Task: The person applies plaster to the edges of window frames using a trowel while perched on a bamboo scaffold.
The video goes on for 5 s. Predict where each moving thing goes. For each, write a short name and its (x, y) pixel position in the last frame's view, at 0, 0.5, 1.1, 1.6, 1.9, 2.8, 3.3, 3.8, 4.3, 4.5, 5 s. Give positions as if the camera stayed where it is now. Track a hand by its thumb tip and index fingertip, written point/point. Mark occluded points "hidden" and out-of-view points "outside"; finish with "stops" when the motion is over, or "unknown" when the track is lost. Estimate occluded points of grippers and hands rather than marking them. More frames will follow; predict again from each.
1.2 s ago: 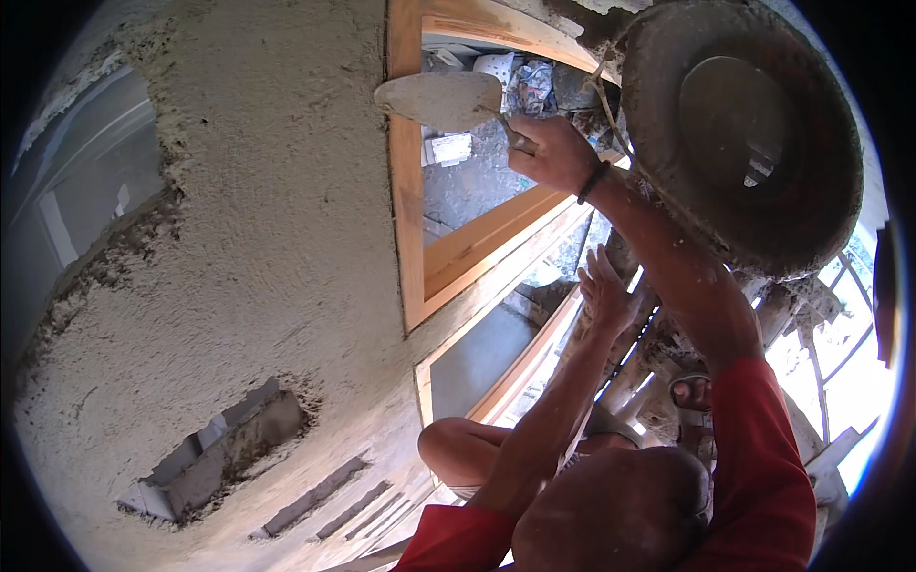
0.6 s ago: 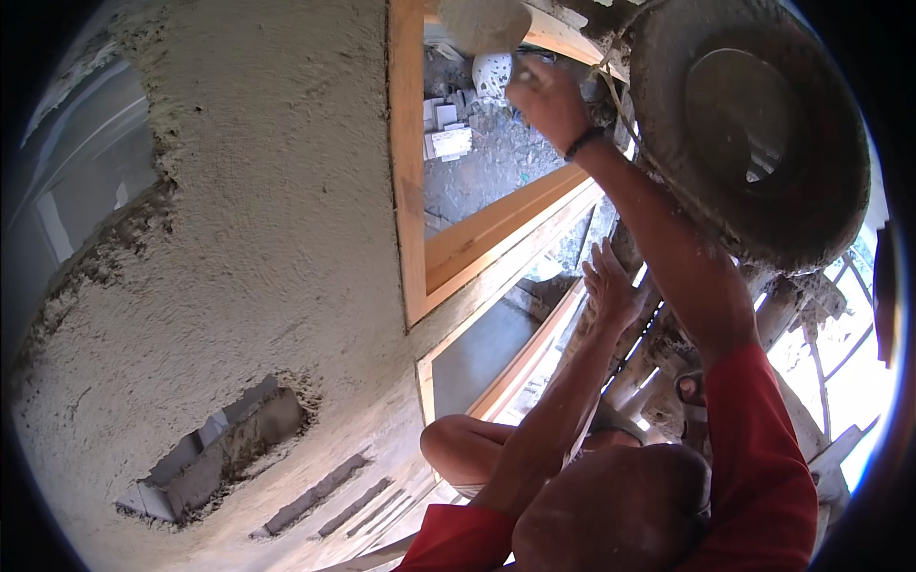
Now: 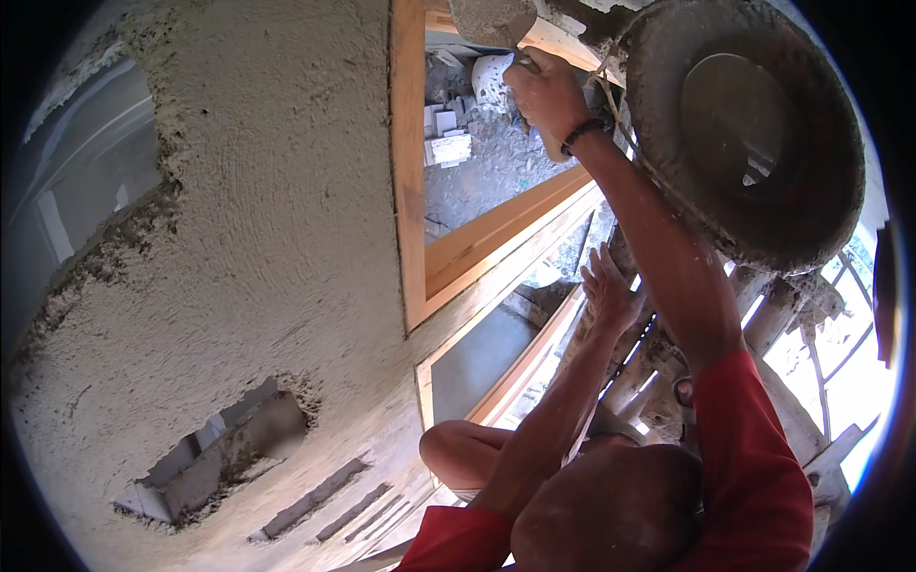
metal trowel with wooden handle: (498, 24) (482, 30) (479, 25) (465, 19) (463, 19) (460, 184) (467, 223) (469, 249) (470, 263) (485, 244) (521, 223)
right hand: (504, 79)/(508, 81) (501, 87)/(507, 94) (498, 93)/(501, 77) (494, 76)/(497, 82) (495, 75)/(500, 74) (519, 207)/(521, 198) (515, 233)/(519, 224) (518, 263)/(519, 254) (524, 275)/(526, 264) (535, 272)/(536, 259) (559, 230)/(561, 224)

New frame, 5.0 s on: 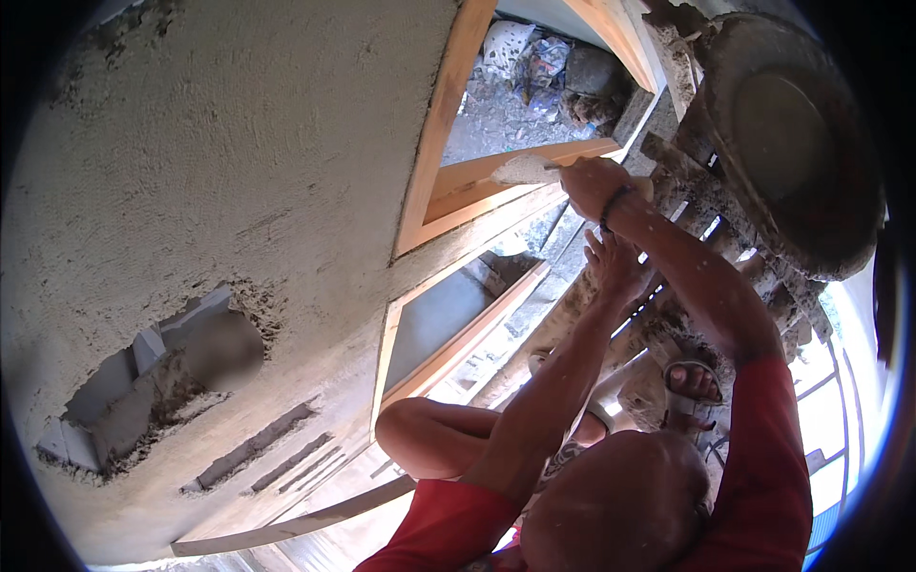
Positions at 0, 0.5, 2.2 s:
metal trowel with wooden handle: (534, 170) (492, 172) (616, 1)
left hand: (655, 264)/(625, 215) (659, 259)/(616, 210) (668, 248)/(621, 203)
right hand: (574, 187)/(575, 182) (545, 177)/(549, 172) (632, 61)/(636, 59)

